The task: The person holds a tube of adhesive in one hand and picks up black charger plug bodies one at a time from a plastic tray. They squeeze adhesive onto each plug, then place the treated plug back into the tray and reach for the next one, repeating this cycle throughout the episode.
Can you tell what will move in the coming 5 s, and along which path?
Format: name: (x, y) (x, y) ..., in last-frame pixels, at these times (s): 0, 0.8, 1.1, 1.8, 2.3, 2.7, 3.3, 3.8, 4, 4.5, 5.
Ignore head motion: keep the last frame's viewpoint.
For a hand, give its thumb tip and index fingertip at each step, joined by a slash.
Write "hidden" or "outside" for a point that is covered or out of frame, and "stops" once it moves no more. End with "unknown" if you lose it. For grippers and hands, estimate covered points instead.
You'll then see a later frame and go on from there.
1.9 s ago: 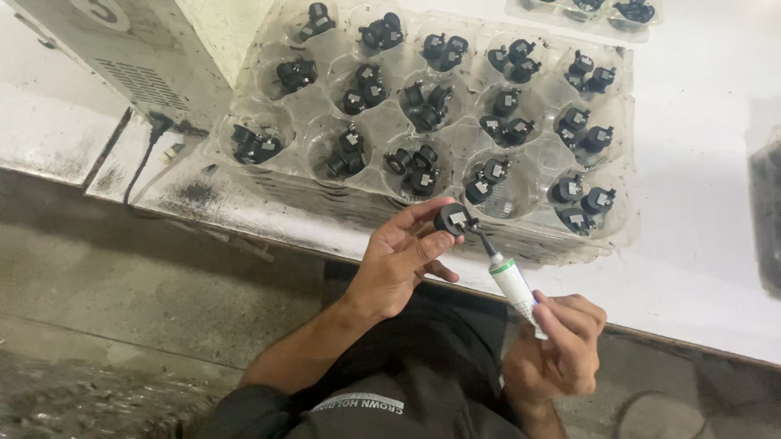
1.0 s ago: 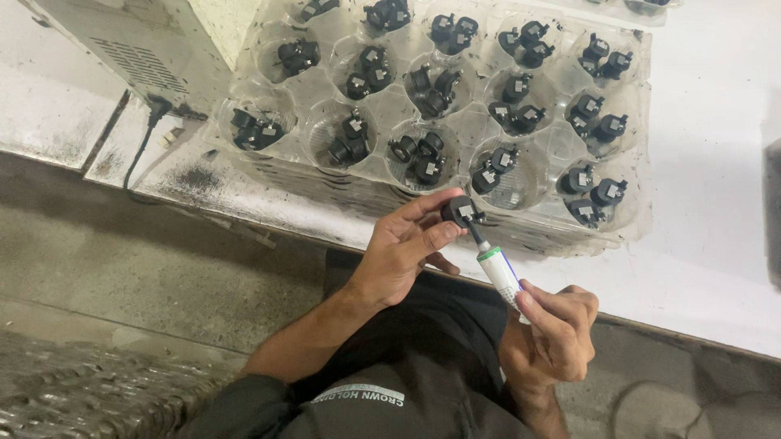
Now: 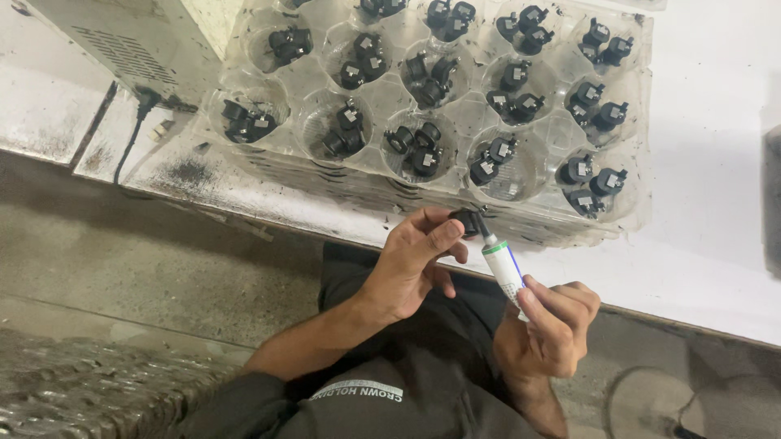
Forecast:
white adhesive tube with black nozzle: (503, 266) (501, 260) (500, 261) (545, 257) (657, 279) (696, 268) (565, 273) (515, 277) (500, 272) stops
black plug body: (466, 221) (461, 219) (461, 219) (469, 204) (520, 185) stops
black plug body: (502, 149) (502, 149) (502, 149) (502, 149) (505, 148) (508, 147) (536, 319) (463, 213) (460, 214) (459, 213) (461, 220)
left hand: (450, 228)/(458, 220) (450, 227)/(451, 223) (449, 228)/(449, 222) (463, 229)/(457, 191) (522, 158)/(518, 150) (507, 160)/(497, 144) (520, 326)/(538, 301) (446, 230)/(459, 196) (447, 232)/(457, 195) (445, 231)/(456, 196) (444, 235)/(456, 207)
right hand: (520, 284)/(526, 291) (517, 281)/(526, 282) (513, 283)/(523, 283) (557, 282)/(574, 278) (668, 306)/(684, 310) (707, 302)/(729, 289) (563, 295)/(577, 297) (529, 298)/(539, 303) (513, 293)/(524, 295) (514, 297)/(519, 295) (514, 299)/(518, 301)

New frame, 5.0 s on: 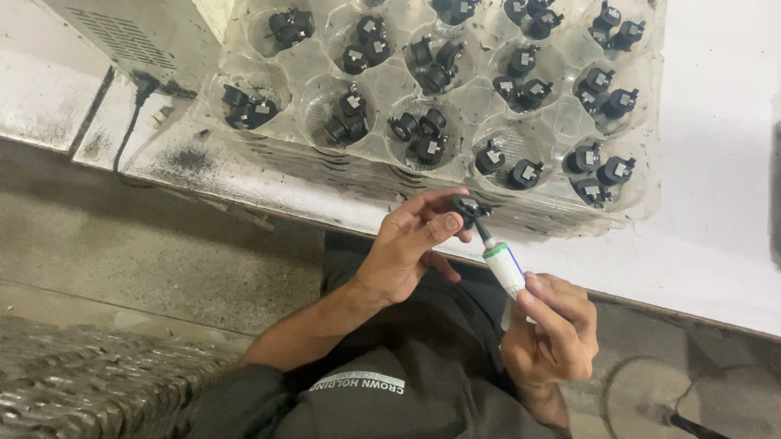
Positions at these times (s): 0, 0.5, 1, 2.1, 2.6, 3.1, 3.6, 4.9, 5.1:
white adhesive tube with black nozzle: (504, 267) (508, 261) (508, 260) (603, 261) (625, 268) (619, 271) (580, 276) (505, 273) (504, 273)
black plug body: (467, 209) (466, 218) (468, 218) (529, 142) stops
black plug body: (489, 159) (489, 159) (489, 159) hidden hidden (528, 175) (540, 330) (466, 207) (464, 206)
left hand: (450, 224)/(462, 196) (450, 223)/(452, 216) (455, 224)/(458, 218) (524, 154)/(520, 148) (514, 158)/(499, 149) (536, 196)/(543, 156) (537, 358)/(548, 312) (455, 227)/(461, 187) (453, 227)/(459, 186)
right hand: (520, 289)/(524, 291) (520, 281)/(526, 285) (521, 284)/(526, 285) (612, 284)/(620, 289) (632, 290)/(644, 297) (625, 302)/(636, 303) (580, 305)/(593, 309) (520, 297)/(528, 296) (518, 295)/(526, 296)

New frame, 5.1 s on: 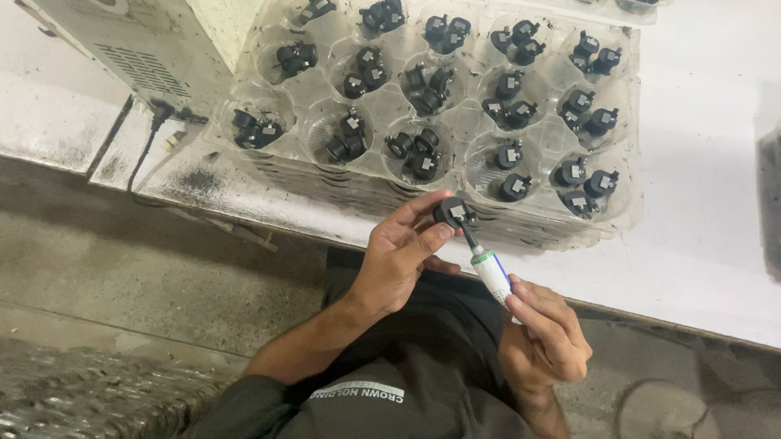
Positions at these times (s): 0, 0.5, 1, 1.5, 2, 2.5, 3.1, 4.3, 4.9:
white adhesive tube with black nozzle: (492, 274) (501, 270) (494, 267) (491, 267) (491, 270) (560, 257) (694, 288) (625, 291) (582, 289)
black plug body: (453, 212) (456, 223) (456, 227) (454, 227) (453, 229) (467, 183) (488, 159) (479, 163) (479, 163)
black plug body: (460, 27) (460, 27) (460, 27) (460, 27) (460, 27) (460, 27) (460, 27) (528, 118) (528, 278)
left hand: (442, 231)/(448, 195) (442, 231)/(448, 215) (442, 232)/(446, 226) (440, 234)/(444, 226) (437, 229)/(441, 230) (466, 204)/(461, 176) (488, 181)/(475, 150) (528, 116)/(521, 111) (513, 286)/(523, 260)
right hand: (506, 296)/(512, 295) (516, 292)/(521, 293) (506, 289)/(512, 290) (504, 289)/(510, 290) (507, 293)/(512, 292) (568, 278)/(583, 279) (698, 316)/(715, 320) (630, 310)/(649, 312) (589, 313)/(609, 314)

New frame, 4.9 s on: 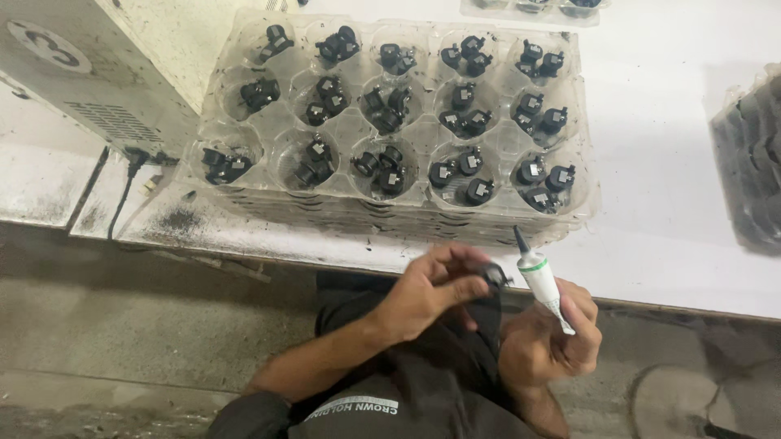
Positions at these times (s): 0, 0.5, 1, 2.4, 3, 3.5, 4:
white adhesive tube with black nozzle: (541, 280) (467, 270) (469, 270) (469, 266) (467, 266) (464, 268) (480, 251)
black plug body: (492, 276) (426, 218) (428, 220) (432, 236) (430, 235) (427, 234) (425, 135)
left hand: (478, 286)/(485, 260) (415, 237)/(420, 204) (416, 240)/(421, 206) (416, 242)/(417, 235) (413, 242)/(415, 236) (407, 235)/(415, 240) (410, 149)/(406, 134)
right hand: (550, 302)/(566, 300) (479, 285)/(489, 282) (482, 284)/(491, 284) (485, 283)/(492, 281) (484, 283)/(491, 283) (482, 286)/(487, 284) (494, 269)/(500, 263)

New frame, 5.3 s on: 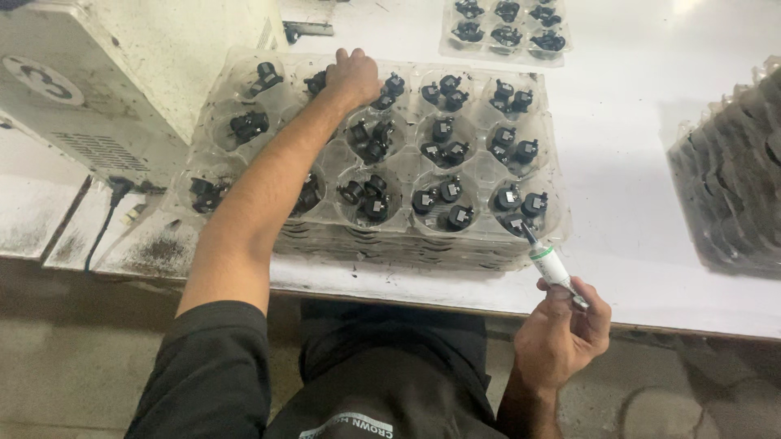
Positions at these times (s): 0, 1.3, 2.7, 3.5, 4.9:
white adhesive tube with black nozzle: (550, 266) (523, 291) (503, 289) (436, 295) (448, 270)
black plug body: hidden hidden (438, 244) (388, 242) (364, 241)
left hand: (382, 82)/(368, 73) (483, 350)/(494, 327) (419, 266)/(428, 237) (387, 265)/(393, 232) (363, 263)/(372, 258)
right hand: (563, 295)/(573, 281) (518, 313)/(541, 311) (511, 305)/(524, 300) (453, 314)/(450, 310) (459, 286)/(468, 277)

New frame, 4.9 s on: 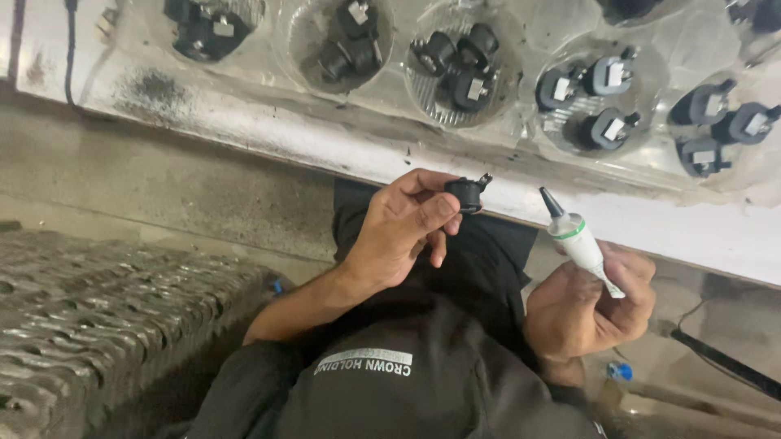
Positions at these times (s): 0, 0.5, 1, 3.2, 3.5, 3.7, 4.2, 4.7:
white adhesive tube with black nozzle: (578, 243) (521, 249) (512, 239) (569, 240) (613, 238) (634, 240) (629, 231) (640, 235)
left hand: (444, 203)/(455, 190) (443, 211)/(451, 196) (445, 214)/(449, 198) (412, 95)/(414, 69) (427, 83)/(428, 58) (429, 108)/(431, 82) (437, 147)/(438, 124) (453, 168)/(452, 147)
right hand: (592, 275)/(613, 267) (532, 268)/(542, 266) (528, 256)/(529, 253) (582, 258)/(601, 262) (627, 267)/(647, 263) (647, 273)/(666, 267) (629, 258)/(644, 256) (640, 265)/(655, 262)

